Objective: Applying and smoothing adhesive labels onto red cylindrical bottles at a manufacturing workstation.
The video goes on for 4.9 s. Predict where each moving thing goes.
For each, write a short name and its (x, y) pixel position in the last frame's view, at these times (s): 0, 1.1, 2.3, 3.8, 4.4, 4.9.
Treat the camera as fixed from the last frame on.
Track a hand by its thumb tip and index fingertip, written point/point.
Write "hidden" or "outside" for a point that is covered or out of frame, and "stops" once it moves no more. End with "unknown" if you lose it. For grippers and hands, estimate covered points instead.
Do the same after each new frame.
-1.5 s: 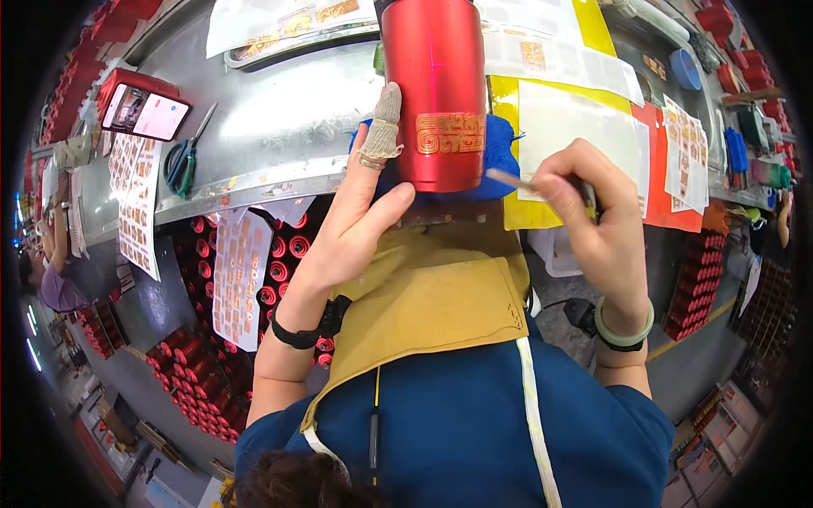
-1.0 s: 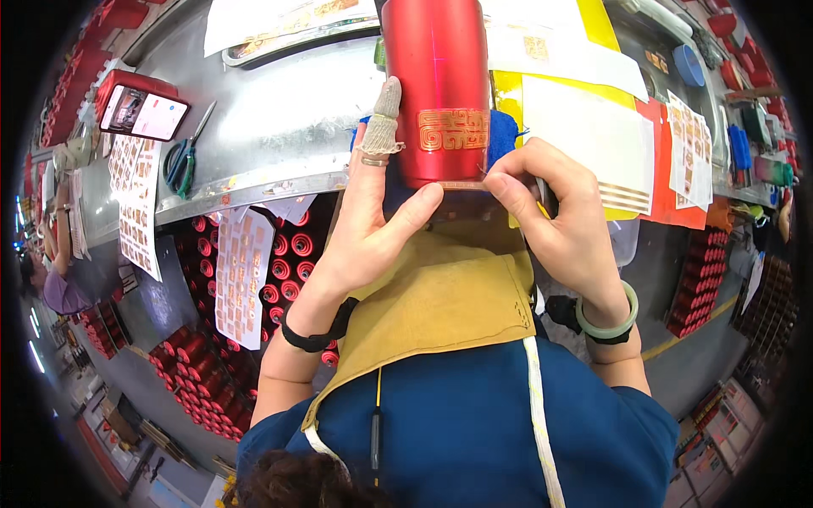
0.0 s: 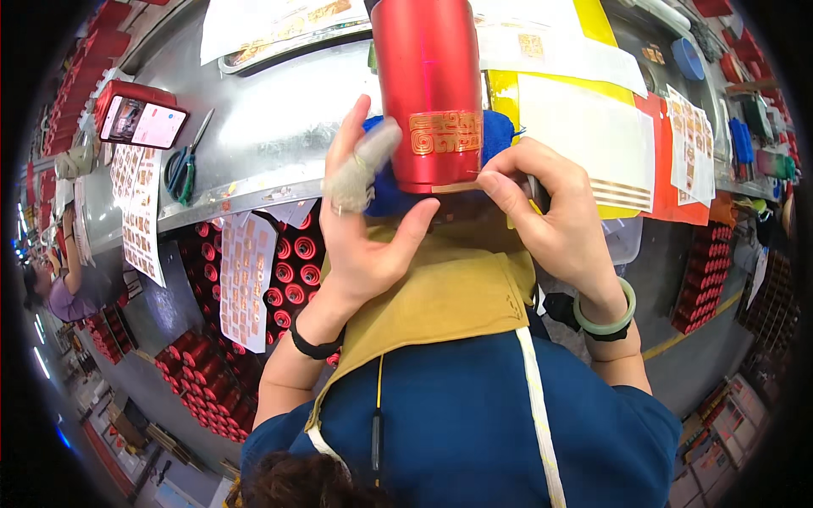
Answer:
red bottle with gold lettering: (429, 89) (431, 81) (432, 62) (423, 84) stops
dark flat scraper: (536, 190) hidden hidden (547, 177) stops
left hand: (426, 193)/(382, 116) (413, 192)/(453, 175) (435, 172)/(453, 161) (421, 178)/(394, 149) (419, 180)/(393, 149) (424, 180)/(418, 168)
right hand: (487, 180)/(494, 176) (486, 161)/(484, 157) (488, 158)/(492, 151) (497, 181)/(506, 184) (495, 177)/(507, 182) (493, 175)/(504, 179)

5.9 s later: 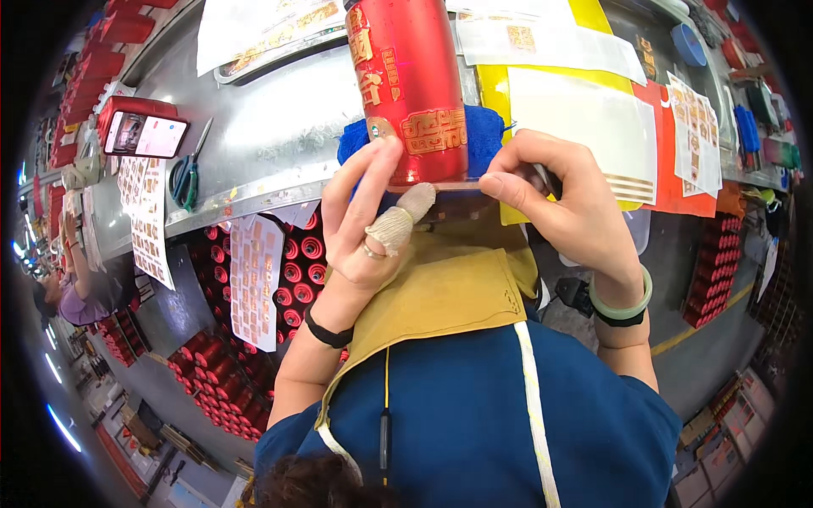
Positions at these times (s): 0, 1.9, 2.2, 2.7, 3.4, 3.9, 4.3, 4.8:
thin gold strip decal: (447, 187) (439, 186) (436, 185) (435, 185) (445, 183) (423, 186) (431, 186) (441, 185)
dark flat scraper: (544, 179) (520, 175) (518, 173) (513, 174) (532, 166) (565, 128) (463, 186) (514, 181)
left hand: (407, 182)/(393, 158) (410, 178)/(402, 161) (402, 183)/(398, 166) (409, 185)/(391, 152) (413, 187)/(411, 164) (437, 183)/(449, 164) (426, 169)/(417, 98) (414, 186)/(404, 165)
right hand: (485, 181)/(500, 184) (466, 180)/(478, 182) (464, 177)/(478, 180) (455, 180)/(474, 178) (511, 153)/(516, 126) (570, 132)/(576, 92) (488, 213)/(465, 201) (463, 189)/(478, 154)

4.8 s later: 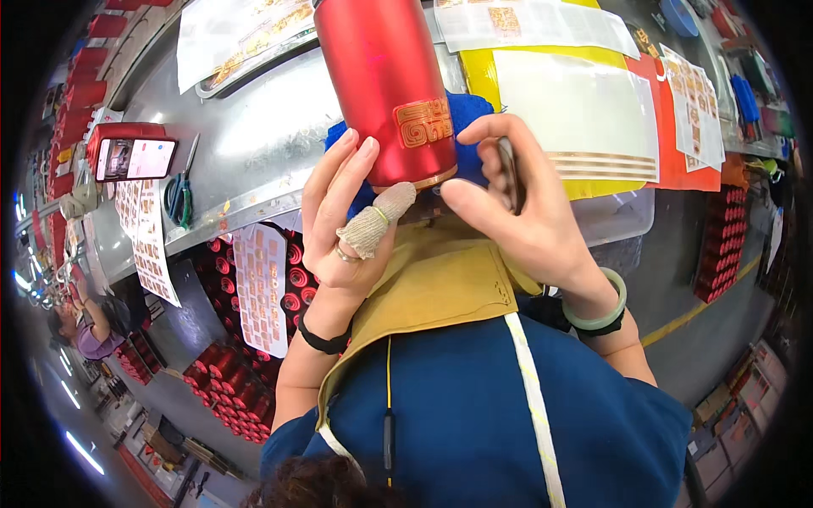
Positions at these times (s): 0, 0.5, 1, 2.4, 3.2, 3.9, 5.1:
dark flat scraper: (508, 171) (497, 164) stops
right hand: (454, 184)/(469, 145) (438, 187)/(459, 157) (440, 188)/(458, 157) (439, 189)/(459, 160) (438, 187)/(459, 160) (434, 184)/(460, 162) (440, 189)/(459, 165)

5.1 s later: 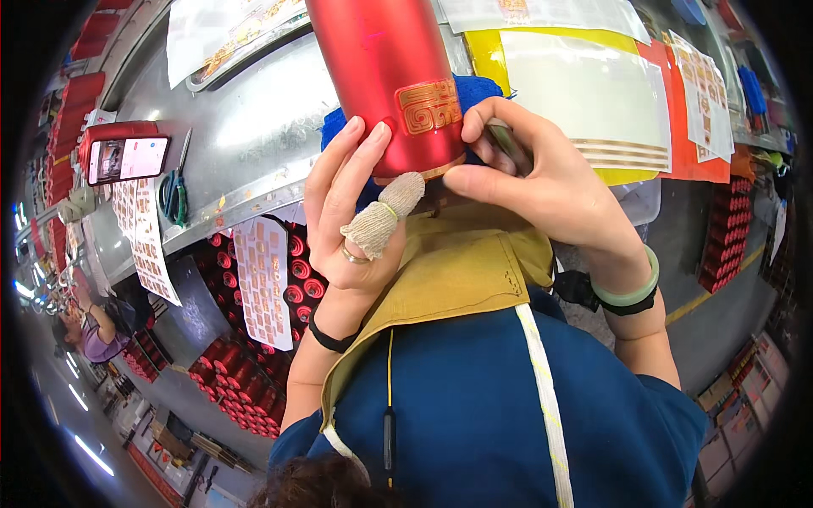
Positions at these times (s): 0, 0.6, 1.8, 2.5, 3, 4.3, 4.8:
red bottle with gold lettering: hidden (384, 75) (387, 75) (387, 75) (385, 75) (400, 50) (386, 49)
thin gold strip decal: (434, 171) (426, 175) (433, 172) (394, 179) (435, 172) hidden hidden
dark flat scraper: (507, 145) (503, 143) (504, 177) (495, 175) (505, 175) (544, 177) (575, 134)
right hand: (447, 178)/(467, 152) (435, 180)/(462, 151) (481, 166)/(484, 151) (448, 173)/(481, 149) (463, 171)/(487, 150) (538, 126)/(534, 124) (574, 86)/(562, 77)

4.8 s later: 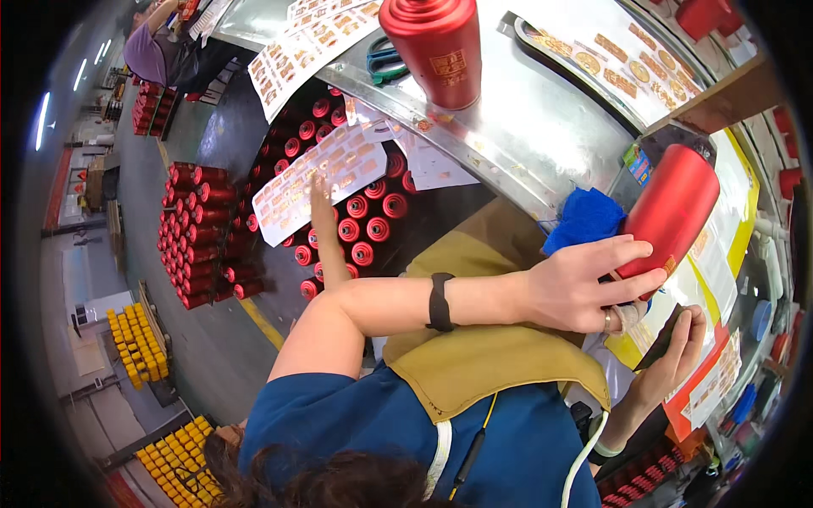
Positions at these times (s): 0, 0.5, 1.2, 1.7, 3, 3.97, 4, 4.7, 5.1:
red bottle with gold lettering: (668, 216) (669, 216) (666, 218) (664, 226) (662, 221) (656, 215) (653, 213) (658, 218) (651, 211)
thin gold strip decal: hidden hidden hidden (623, 287) (614, 282) (607, 278) (604, 274) (608, 277) (600, 275)
dark flat scraper: (663, 338) (663, 337) (661, 333) (653, 325) (635, 312) (637, 311) (636, 310) (637, 311) (621, 323)
left hand: (626, 309)/(641, 292) (624, 315)/(639, 299) (617, 303)/(650, 297) (613, 289)/(663, 235) (613, 272)/(654, 221) (606, 263)/(640, 218) (601, 262)/(632, 214) (611, 267)/(646, 218) (597, 262)/(618, 200)
right hand: (688, 316)/(685, 305) (688, 317)/(684, 307) (668, 336)/(693, 316) (655, 345)/(662, 335) (636, 333)/(639, 323) (640, 333)/(645, 323) (639, 333)/(644, 322) (638, 332)/(643, 322) (632, 338)/(636, 327)

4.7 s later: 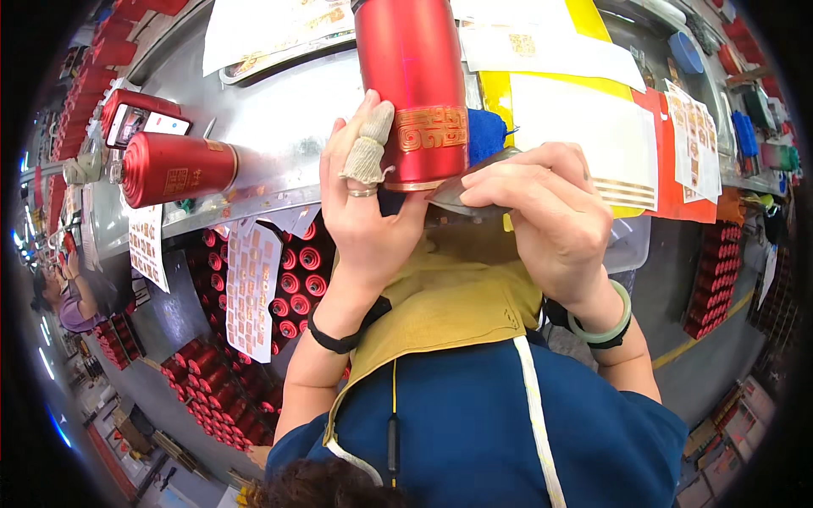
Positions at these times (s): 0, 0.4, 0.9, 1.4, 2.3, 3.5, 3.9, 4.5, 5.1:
thin gold strip decal: (418, 185) (425, 185) (426, 183) (429, 181) (439, 179) (425, 193) stops
dark flat scraper: (467, 188) (472, 210) (534, 173) (449, 218) (557, 159) (576, 54) hidden hidden (478, 35)
square gold decal: (522, 44) (522, 44) (522, 44) (522, 44) (522, 44) (522, 44) (610, 58) (563, 49) (408, 49)
left hand: (426, 169)/(383, 106) (416, 176)/(366, 116) (428, 177)/(395, 115) (432, 176)/(409, 123) (424, 186)/(399, 153) (419, 180)/(367, 95) (421, 179)/(377, 93) (453, 181)/(363, 78) (428, 140)/(366, 46)
right hand: (497, 202)/(483, 192) (508, 209)/(490, 200) (534, 187)/(523, 165) (500, 219)/(475, 207) (552, 166)/(564, 138) (568, 59)/(558, 46) (615, 72)/(608, 57) (628, 55)/(637, 55) (454, 41)/(427, 9)

